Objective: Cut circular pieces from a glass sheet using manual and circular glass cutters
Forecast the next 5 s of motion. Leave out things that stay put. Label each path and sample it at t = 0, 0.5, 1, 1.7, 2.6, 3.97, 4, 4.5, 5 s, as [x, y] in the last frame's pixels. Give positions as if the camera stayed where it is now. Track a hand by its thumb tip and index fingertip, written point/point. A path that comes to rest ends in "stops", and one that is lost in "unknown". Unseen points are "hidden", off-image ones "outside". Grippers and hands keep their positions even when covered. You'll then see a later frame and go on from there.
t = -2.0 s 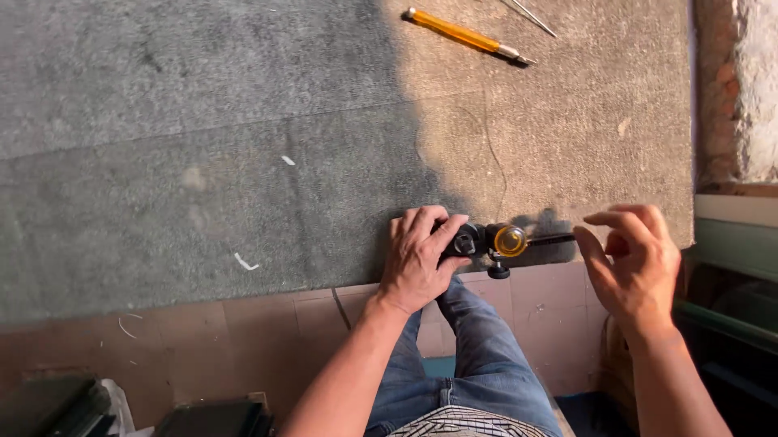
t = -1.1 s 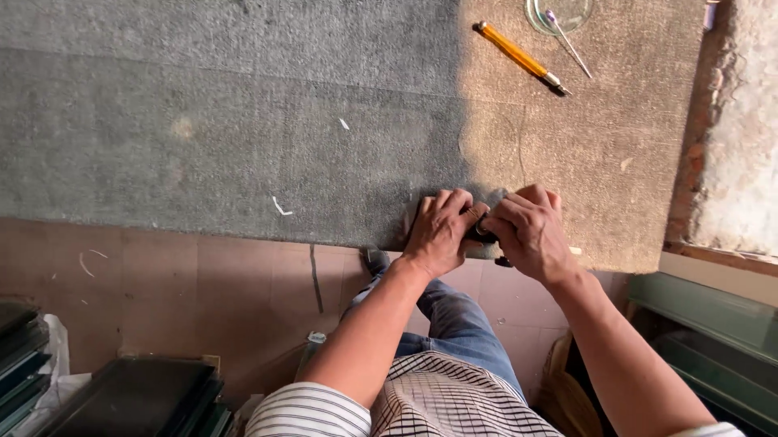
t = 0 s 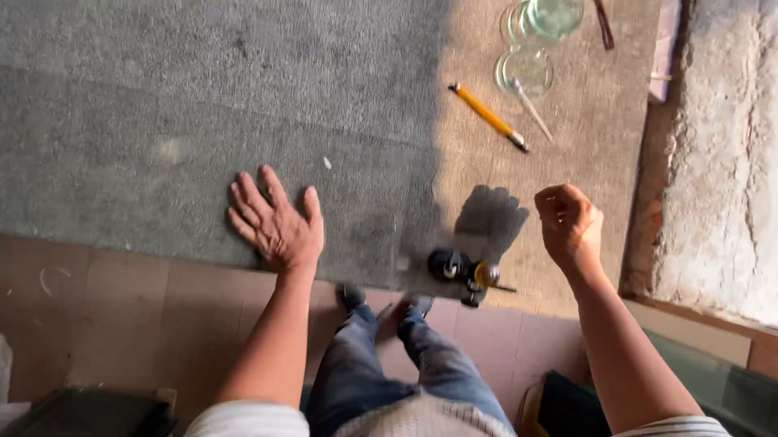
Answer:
cotton-tipped oil swab: [534, 110] [526, 114] [509, 268] [454, 313] [464, 261] [537, 107] stops
left hand: [311, 191]/[264, 171] [314, 192]/[266, 170] [310, 191]/[261, 171] [307, 192]/[262, 170] [307, 191]/[262, 169] [311, 192]/[266, 169] [311, 192]/[266, 169] [317, 190]/[274, 168] [319, 190]/[289, 168]
right hand: [538, 200]/[539, 201] [548, 135]/[552, 141] [540, 270]/[528, 269] [457, 339]/[457, 340] [487, 289]/[488, 307] [553, 163]/[564, 158] [552, 175]/[563, 172] [528, 283]/[529, 281] [535, 283]/[537, 290]

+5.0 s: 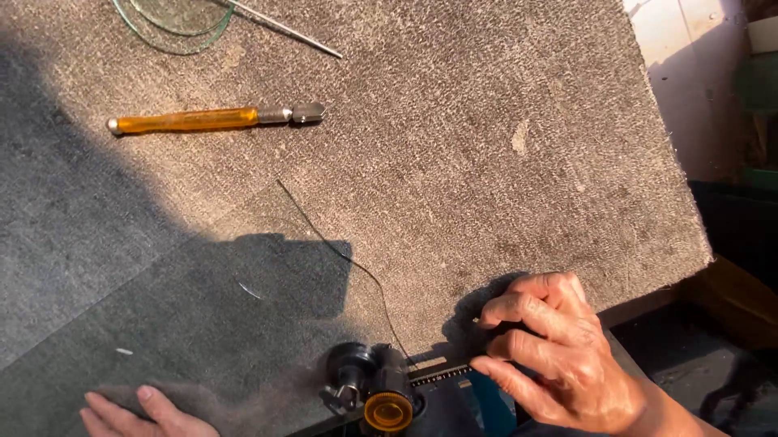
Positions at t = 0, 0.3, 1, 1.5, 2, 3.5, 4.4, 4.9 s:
black circular glass cutter with amber oil cup: [382, 390] [393, 377] [348, 381] outside [324, 365] [329, 391] [291, 379] outside
yellow pen-style glass cutter: [216, 119] [216, 119] [216, 119] [216, 119] [216, 119] [216, 119] [190, 122] [357, 182]
left hand: [141, 391]/[89, 397] [156, 385]/[93, 400] [137, 399]/[74, 402] [124, 409]/[68, 410] [125, 411]/[60, 420] outside [298, 417]/[287, 382] [30, 267]/outside
right hand: [478, 367]/[496, 357] [488, 371]/[499, 348] outside [324, 433]/[261, 405] [299, 358]/[244, 275] [353, 386]/[328, 352] [227, 158]/[216, 137] [375, 227]/[390, 215]

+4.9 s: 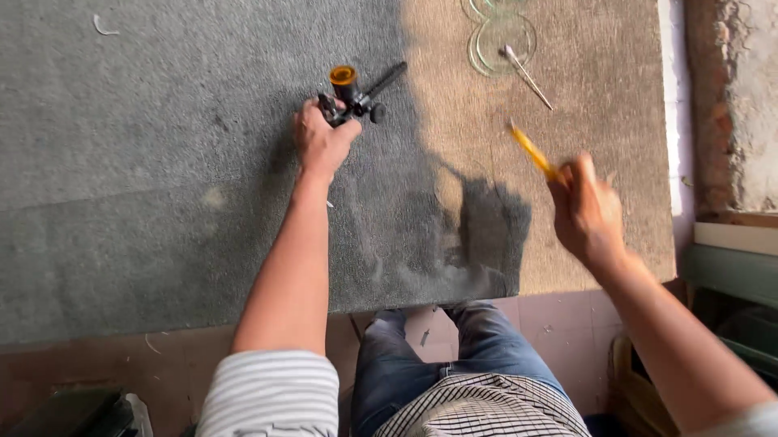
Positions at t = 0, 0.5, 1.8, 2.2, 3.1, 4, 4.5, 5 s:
black circular glass cutter with amber oil cup: [351, 101] [334, 95] stops
yellow pen-style glass cutter: [543, 161] [486, 307] [469, 210] [460, 174] [440, 170] [438, 175] [442, 195] [451, 218]
left hand: [349, 127]/[336, 109] [324, 169]/[277, 142] [324, 211]/[278, 195] stops
right hand: [550, 182]/[563, 178] [487, 323]/[492, 326] [460, 191]/[458, 193] [448, 164]/[454, 169] [441, 158]/[446, 165] [439, 161]/[446, 166] [442, 179]/[451, 183] [451, 203]/[456, 206]

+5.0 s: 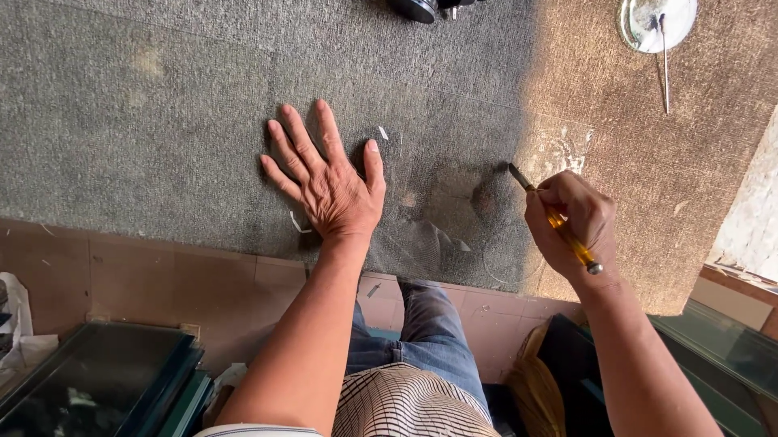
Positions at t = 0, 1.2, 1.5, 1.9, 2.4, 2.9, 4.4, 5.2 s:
yellow pen-style glass cutter: [554, 217] [522, 276] [510, 287] [500, 323] [506, 320] [511, 317] [502, 330] [523, 341]
long clear glass sheet: [249, 158] [249, 158] [249, 158] [249, 158] [249, 158] [257, 161] [258, 188] [273, 204]
left hand: [371, 143]/[318, 103] [372, 145]/[321, 104] [374, 145]/[322, 104] [374, 145]/[322, 107] [369, 199]/[317, 157] [414, 268]/[406, 274] [409, 273]/[426, 290] [420, 277]/[437, 300]
right hand: [536, 193]/[543, 200] [520, 251]/[525, 267] [509, 260]/[510, 278] [493, 295]/[497, 313] [499, 388]/[486, 389] [501, 289]/[490, 304] [483, 312]/[475, 338] [502, 317]/[493, 346]

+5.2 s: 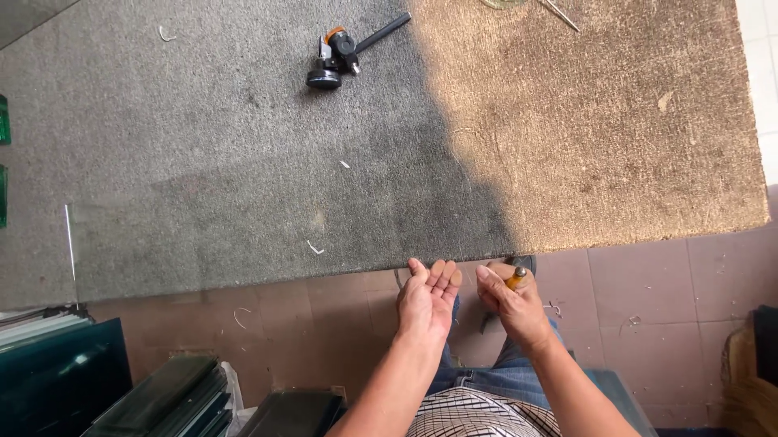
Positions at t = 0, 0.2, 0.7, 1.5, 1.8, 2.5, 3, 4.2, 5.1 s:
yellow pen-style glass cutter: [511, 286] [509, 297] [554, 189] [671, 166] [669, 156] [741, 211] [641, 159] [641, 166] [661, 193]
long clear glass sheet: [298, 237] [296, 239] [331, 322] stops
clear glass piece with scored circle: hidden hidden [500, 244] [558, 201] [551, 199] [555, 194] stops
left hand: [408, 257]/[429, 273] [411, 262]/[432, 278] [406, 287]/[419, 308] [461, 301]/[467, 325] [504, 295]/[505, 302] [525, 250]/[521, 256] [537, 227]/[532, 245] [540, 228]/[539, 246] [541, 224]/[539, 243]
right hand: [476, 267]/[482, 299] [481, 292]/[486, 310] [517, 197]/[495, 192] [628, 149]/[627, 168] [644, 161]/[679, 184] [703, 222]/[716, 214] [606, 162]/[620, 162] [607, 168]/[625, 167] [624, 192]/[644, 193]

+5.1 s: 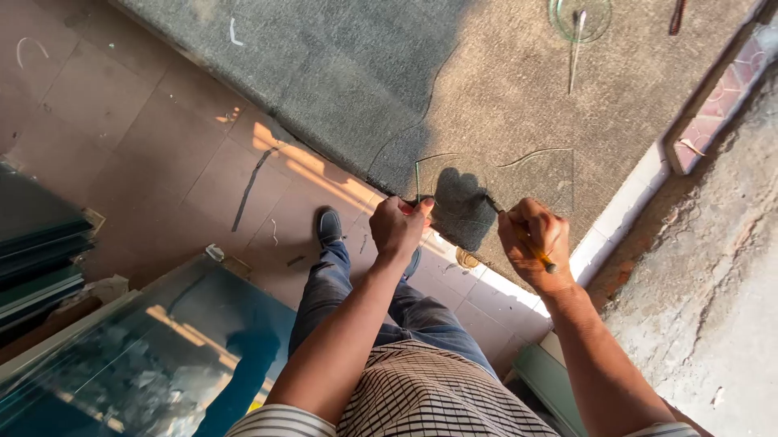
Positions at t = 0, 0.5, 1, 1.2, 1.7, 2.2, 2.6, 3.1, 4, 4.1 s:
yellow pen-style glass cutter: [520, 233] [558, 256] [537, 188] [531, 194] [541, 191] [578, 260] [531, 260] [504, 249] [539, 324] [535, 334]
clear glass piece with scored circle: [459, 191] [451, 209] [441, 227] [439, 232] [459, 197] [472, 181] [473, 172] [473, 175] [479, 165] [506, 181]
wavy-edged clear glass offcut: hidden hidden [514, 216] [515, 210] [556, 184] [591, 160] stops
left hand: [431, 202]/[416, 214] [428, 235]/[418, 230] [433, 247]/[424, 254] [422, 245]/[414, 253] [440, 211]/[440, 205] [469, 248]/[465, 253] [464, 149]/[461, 134] [461, 150]/[459, 139] [482, 195]/[479, 187] [514, 214]/[506, 209]
right hand: [503, 217]/[512, 226] [549, 247]/[540, 237] [516, 213]/[540, 211] [514, 215]/[542, 215] [521, 210]/[547, 207] [587, 245]/[560, 254] [509, 235]/[511, 236] [492, 223]/[494, 227] [522, 305]/[517, 328] [528, 341]/[524, 347]

